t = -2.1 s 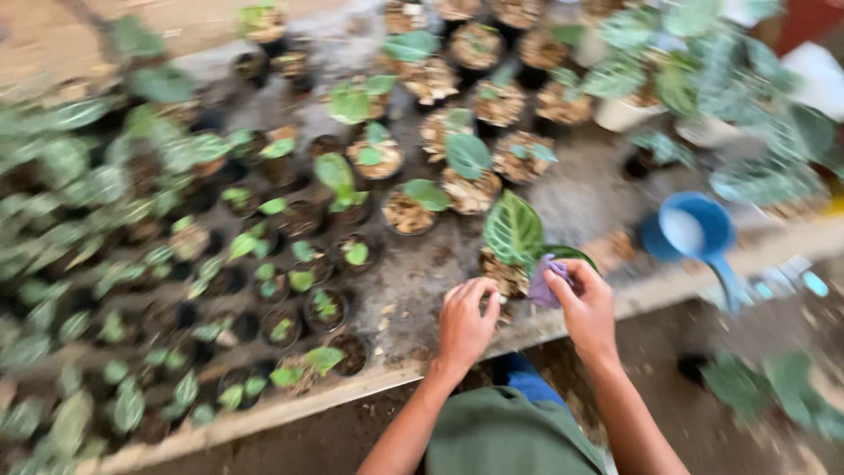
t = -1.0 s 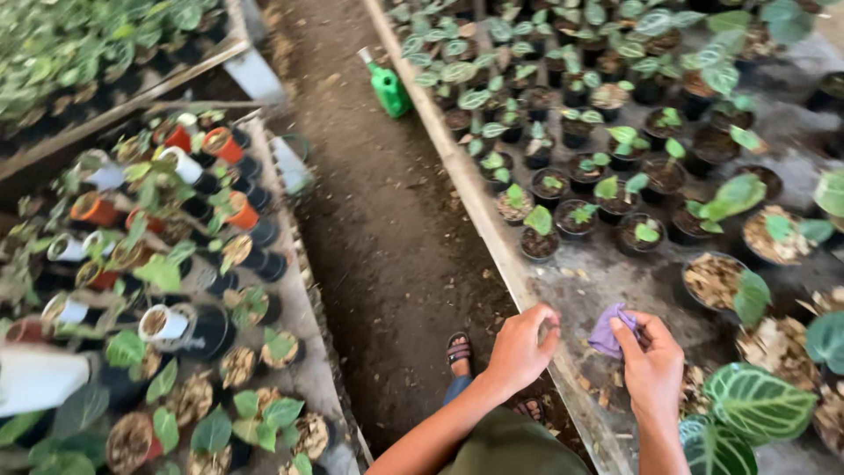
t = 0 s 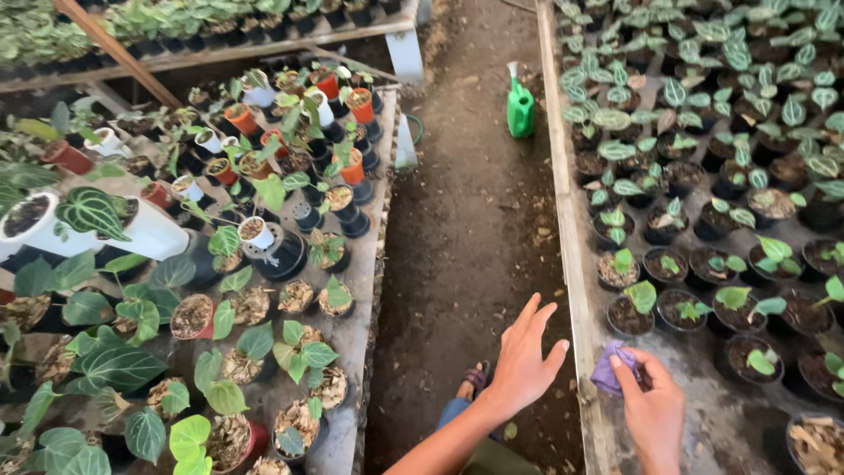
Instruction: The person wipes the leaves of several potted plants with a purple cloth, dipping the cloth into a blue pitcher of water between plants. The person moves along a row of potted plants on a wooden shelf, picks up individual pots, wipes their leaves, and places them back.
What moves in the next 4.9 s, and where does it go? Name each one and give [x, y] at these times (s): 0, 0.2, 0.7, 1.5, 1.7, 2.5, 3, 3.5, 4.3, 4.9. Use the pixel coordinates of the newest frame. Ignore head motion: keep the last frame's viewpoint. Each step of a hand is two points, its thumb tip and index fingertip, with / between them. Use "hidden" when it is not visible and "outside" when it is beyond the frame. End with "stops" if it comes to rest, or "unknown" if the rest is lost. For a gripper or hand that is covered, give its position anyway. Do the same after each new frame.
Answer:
purple cloth: [611, 367] [603, 359] [595, 355] [589, 347] [592, 346] [608, 357] [613, 362] [618, 364] [634, 382] [637, 381]
left hand: [564, 346]/[550, 303] [555, 338]/[540, 297] [539, 329]/[523, 288] [449, 99]/[383, 49] [435, 84]/[374, 39] [555, 216]/[521, 155] [477, 210]/[477, 211] [568, 322]/[563, 317] [597, 370]/[600, 364] [595, 368]/[595, 363]
right hand: [616, 361]/[619, 350] [608, 353]/[611, 343] [599, 347]/[602, 337] [594, 338]/[598, 329] [596, 340]/[600, 331] [616, 352]/[620, 341] [620, 356]/[625, 343] [625, 359]/[630, 348] [638, 373]/[641, 365] [642, 371]/[648, 364]

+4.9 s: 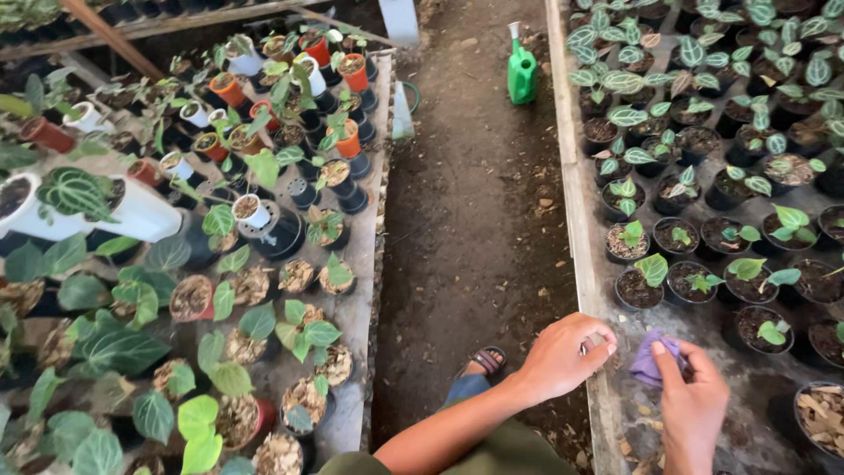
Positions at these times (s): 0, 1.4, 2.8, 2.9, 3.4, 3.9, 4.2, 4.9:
purple cloth: [653, 359] [606, 272] [535, 237] [535, 237] [538, 238] [540, 240] [567, 261] outside
left hand: [612, 349]/[611, 343] [547, 245]/[549, 243] [492, 230]/[489, 227] [491, 229]/[490, 227] [494, 232]/[492, 229] [497, 227]/[495, 223] [533, 239]/[534, 236] [637, 387]/[635, 384]
right hand: [659, 349]/[664, 341] [611, 263]/[619, 259] [537, 227]/[541, 223] [538, 227]/[542, 222] [541, 228]/[546, 221] [544, 228]/[550, 221] [572, 254]/[578, 251] outside

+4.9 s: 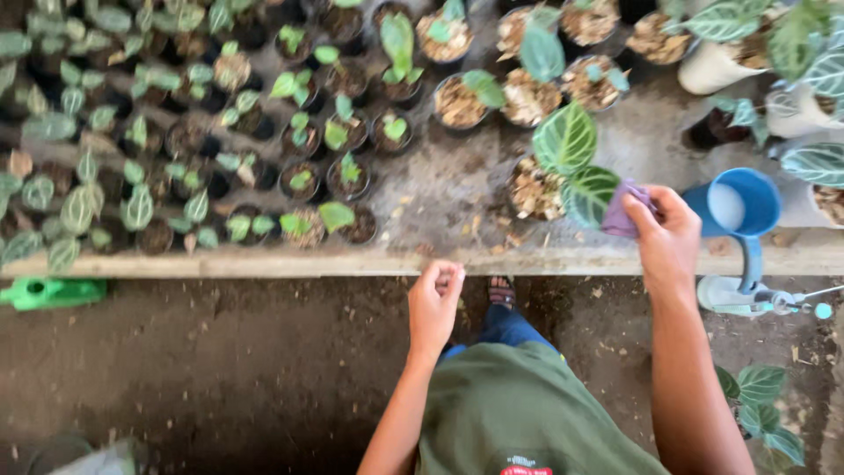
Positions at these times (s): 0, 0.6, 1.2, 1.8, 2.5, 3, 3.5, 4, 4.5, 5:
purple cloth: [625, 208] [650, 188] [633, 163] [590, 160] [553, 158] [548, 161] [544, 163] [540, 166] [565, 179] [604, 167]
left hand: [460, 271]/[456, 269] [508, 243]/[507, 243] [544, 228]/[525, 220] [544, 211]/[531, 210] [497, 218]/[493, 217] [478, 252]/[476, 248] [480, 257]/[481, 258] [489, 264]/[487, 262] [499, 250]/[503, 248] [500, 228]/[512, 228]
right hand: [628, 199]/[630, 194] [651, 177]/[650, 172] [636, 152]/[633, 150] [563, 124]/[564, 120] [528, 139]/[528, 134] unknown

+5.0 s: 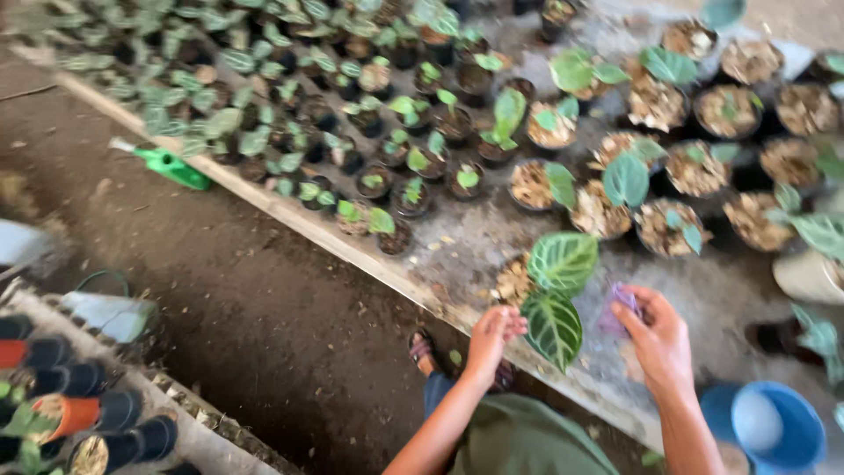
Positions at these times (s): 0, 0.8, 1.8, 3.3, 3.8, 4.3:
purple cloth: [618, 309] [592, 323] [530, 297] [539, 312] [567, 307] [610, 324]
left hand: [502, 309]/[514, 315] [505, 314]/[529, 308] [521, 301]/[539, 298] [511, 295]/[535, 291] [535, 317]/[551, 315] [493, 308]/[504, 307]
right hand: [617, 306]/[621, 292] [590, 318]/[590, 312] [530, 304]/[534, 297] [542, 314]/[542, 307] [565, 314]/[566, 302] [607, 320]/[607, 311]

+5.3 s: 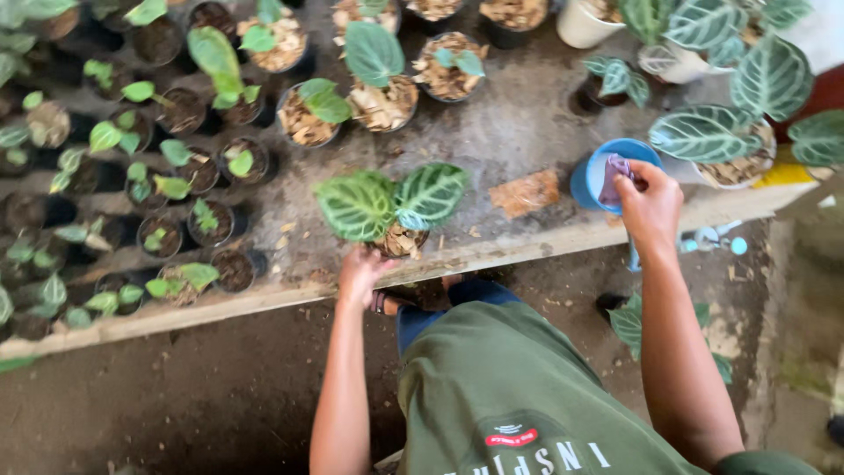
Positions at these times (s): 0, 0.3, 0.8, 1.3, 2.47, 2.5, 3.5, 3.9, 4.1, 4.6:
purple cloth: [613, 178] [626, 177] [606, 173] [624, 161] [408, 215] [407, 214] [360, 246] [360, 229] [371, 213] [362, 251]
black potted plant with two large white-veined leaves: [396, 218] [409, 213] [414, 209] [414, 209] [413, 204] [414, 205] [406, 204] [414, 200] [414, 199] [408, 205]
left hand: [376, 251]/[378, 248] [421, 252]/[426, 250] [436, 272]/[443, 273] [361, 238]/[385, 227] [388, 200]/[413, 210] stops
right hand: [618, 180]/[624, 168] [628, 171]/[638, 163] [610, 175]/[612, 167] [629, 160]/[636, 155] [409, 215]/[416, 205] [408, 214]/[416, 205] [368, 247]/[370, 239] [370, 229]/[372, 220] [374, 225]/[377, 220] [372, 253]/[376, 248]

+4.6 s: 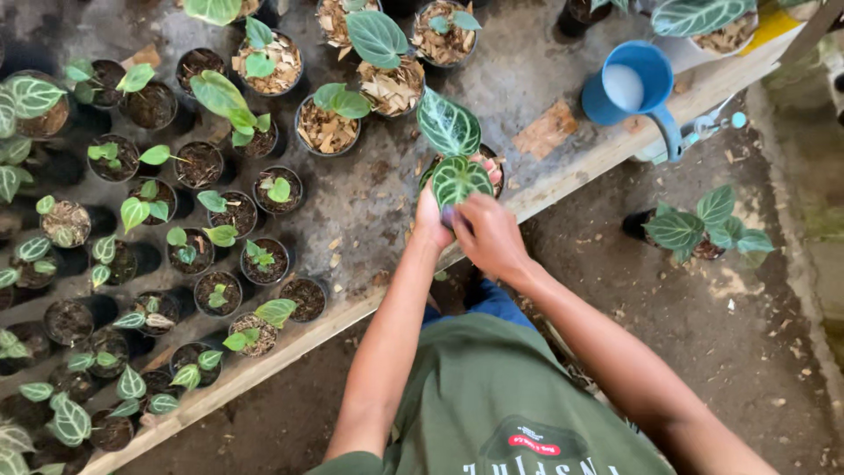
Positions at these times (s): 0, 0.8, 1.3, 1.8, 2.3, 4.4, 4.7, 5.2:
purple cloth: [448, 215] [464, 213] [483, 190] [469, 212] [478, 197] hidden hidden hidden
black potted plant with two large white-veined leaves: [460, 169] [458, 167] [458, 173] [458, 172] [455, 165] [413, 183] [417, 187] hidden
left hand: [448, 165]/[477, 162] [448, 164]/[478, 164] [443, 194]/[462, 182] [432, 187]/[468, 173] [426, 214]/[449, 187] [447, 204]/[419, 194] [449, 208]/[428, 200] [443, 210]/[425, 195]
right hand: [460, 213]/[461, 208] [472, 211]/[468, 202] [487, 198]/[489, 186] [470, 219]/[471, 209] [480, 202]/[474, 190] unknown

